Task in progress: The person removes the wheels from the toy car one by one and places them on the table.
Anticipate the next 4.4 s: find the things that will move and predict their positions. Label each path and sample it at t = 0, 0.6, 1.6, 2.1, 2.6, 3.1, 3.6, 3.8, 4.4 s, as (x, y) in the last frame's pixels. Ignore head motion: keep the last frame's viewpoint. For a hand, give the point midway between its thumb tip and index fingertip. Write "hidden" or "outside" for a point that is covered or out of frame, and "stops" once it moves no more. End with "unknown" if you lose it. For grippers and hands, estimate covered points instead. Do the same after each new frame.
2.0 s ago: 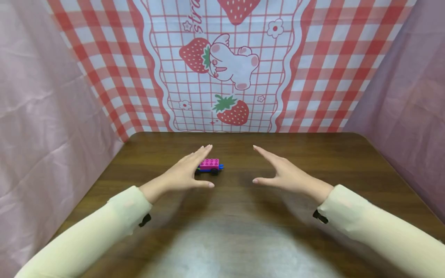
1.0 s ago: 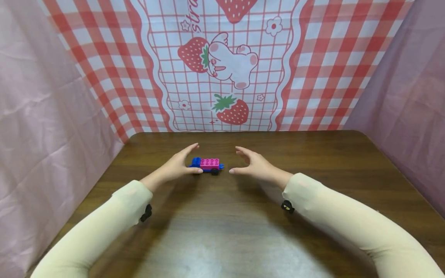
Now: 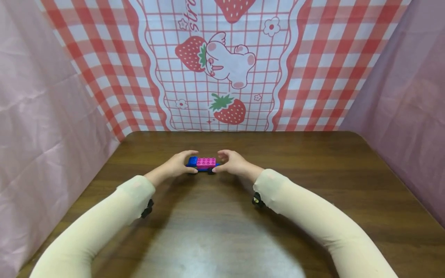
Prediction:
pink and blue toy car: (203, 164) (203, 164) (205, 162) (208, 160) (216, 155) (225, 152) (226, 148) (228, 148) (230, 149)
black toy wheel: (211, 171) (211, 171) (214, 168) (219, 163) (228, 156) (237, 150) (237, 145) (239, 146) (241, 146)
black toy wheel: hidden hidden hidden (200, 171) (210, 167) (219, 164) (219, 160) (222, 161) (223, 162)
left hand: (203, 160) (203, 161) (205, 161) (212, 160) (224, 155) (233, 151) (233, 147) (235, 147) (237, 149)
right hand: (220, 160) (217, 162) (218, 159) (222, 154) (230, 147) (239, 140) (247, 140) (245, 148) (242, 150)

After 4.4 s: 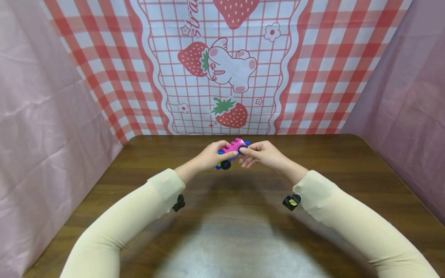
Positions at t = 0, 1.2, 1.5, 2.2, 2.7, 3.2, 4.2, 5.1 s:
black toy wheel: (243, 149) (241, 150) (242, 149) (242, 150) (244, 146) (247, 143) (269, 137) (279, 140)
right hand: (244, 153) (242, 154) (242, 154) (246, 149) (248, 146) (252, 142) (276, 135) (285, 139)

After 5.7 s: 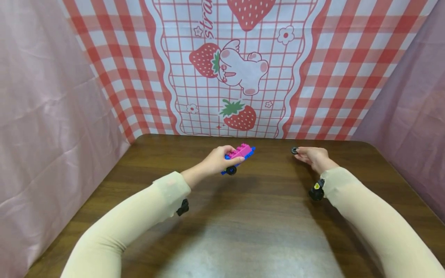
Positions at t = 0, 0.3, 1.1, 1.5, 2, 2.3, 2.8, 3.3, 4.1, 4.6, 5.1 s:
pink and blue toy car: (238, 157) (238, 157) (239, 157) (243, 157) (243, 154) (245, 151) stops
black toy wheel: (231, 170) (231, 170) (232, 170) (236, 170) (239, 166) (241, 163) (243, 161) stops
left hand: (244, 157) (244, 158) (245, 157) (247, 157) (247, 153) (249, 149) (251, 148) (251, 148) (251, 150) stops
right hand: (300, 149) (304, 150) (308, 154) (303, 148) (291, 144) (283, 144) (265, 153) (250, 162) (245, 168) stops

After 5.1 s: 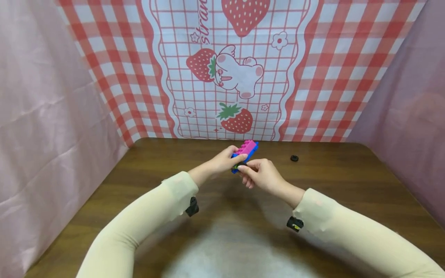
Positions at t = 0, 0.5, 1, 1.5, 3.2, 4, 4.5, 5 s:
black toy wheel: (241, 164) (248, 162) (250, 158) (255, 155) (301, 152) (303, 157) stops
right hand: (244, 172) (250, 163) (254, 158) (261, 153) (309, 151) (315, 156) stops

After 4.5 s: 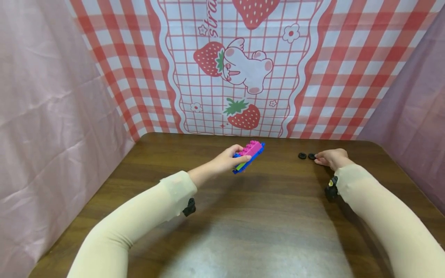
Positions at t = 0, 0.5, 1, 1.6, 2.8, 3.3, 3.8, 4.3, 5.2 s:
pink and blue toy car: (248, 155) (250, 155) (252, 154) (255, 153) (253, 154) (256, 157) (257, 159) (256, 160) (253, 162)
black toy wheel: hidden hidden hidden hidden (252, 168) (259, 169) (265, 171) (266, 167) (266, 161)
left hand: (252, 155) (254, 155) (254, 150) (257, 149) (257, 150) (254, 151) (255, 151) (262, 159) (263, 159)
right hand: (324, 154) (322, 154) (322, 148) (293, 149) (261, 159) (265, 157) stops

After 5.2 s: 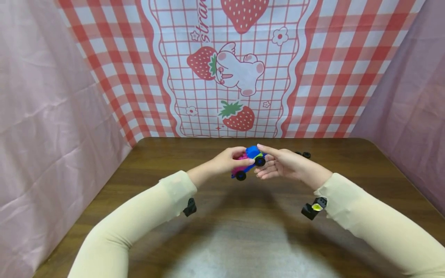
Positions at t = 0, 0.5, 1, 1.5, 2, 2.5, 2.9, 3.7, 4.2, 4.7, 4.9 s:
black toy wheel: (260, 161) (257, 157) (256, 156) (256, 156) (256, 157) (255, 158) (255, 156) (263, 153) (275, 147) (290, 143) (296, 142)
left hand: (257, 158) (254, 157) (253, 158) (252, 159) (251, 159) stops
right hand: (260, 154) (259, 160) (259, 160) (258, 161) (257, 162) (256, 163) (259, 156) (268, 151) (281, 147) (295, 142) (301, 141)

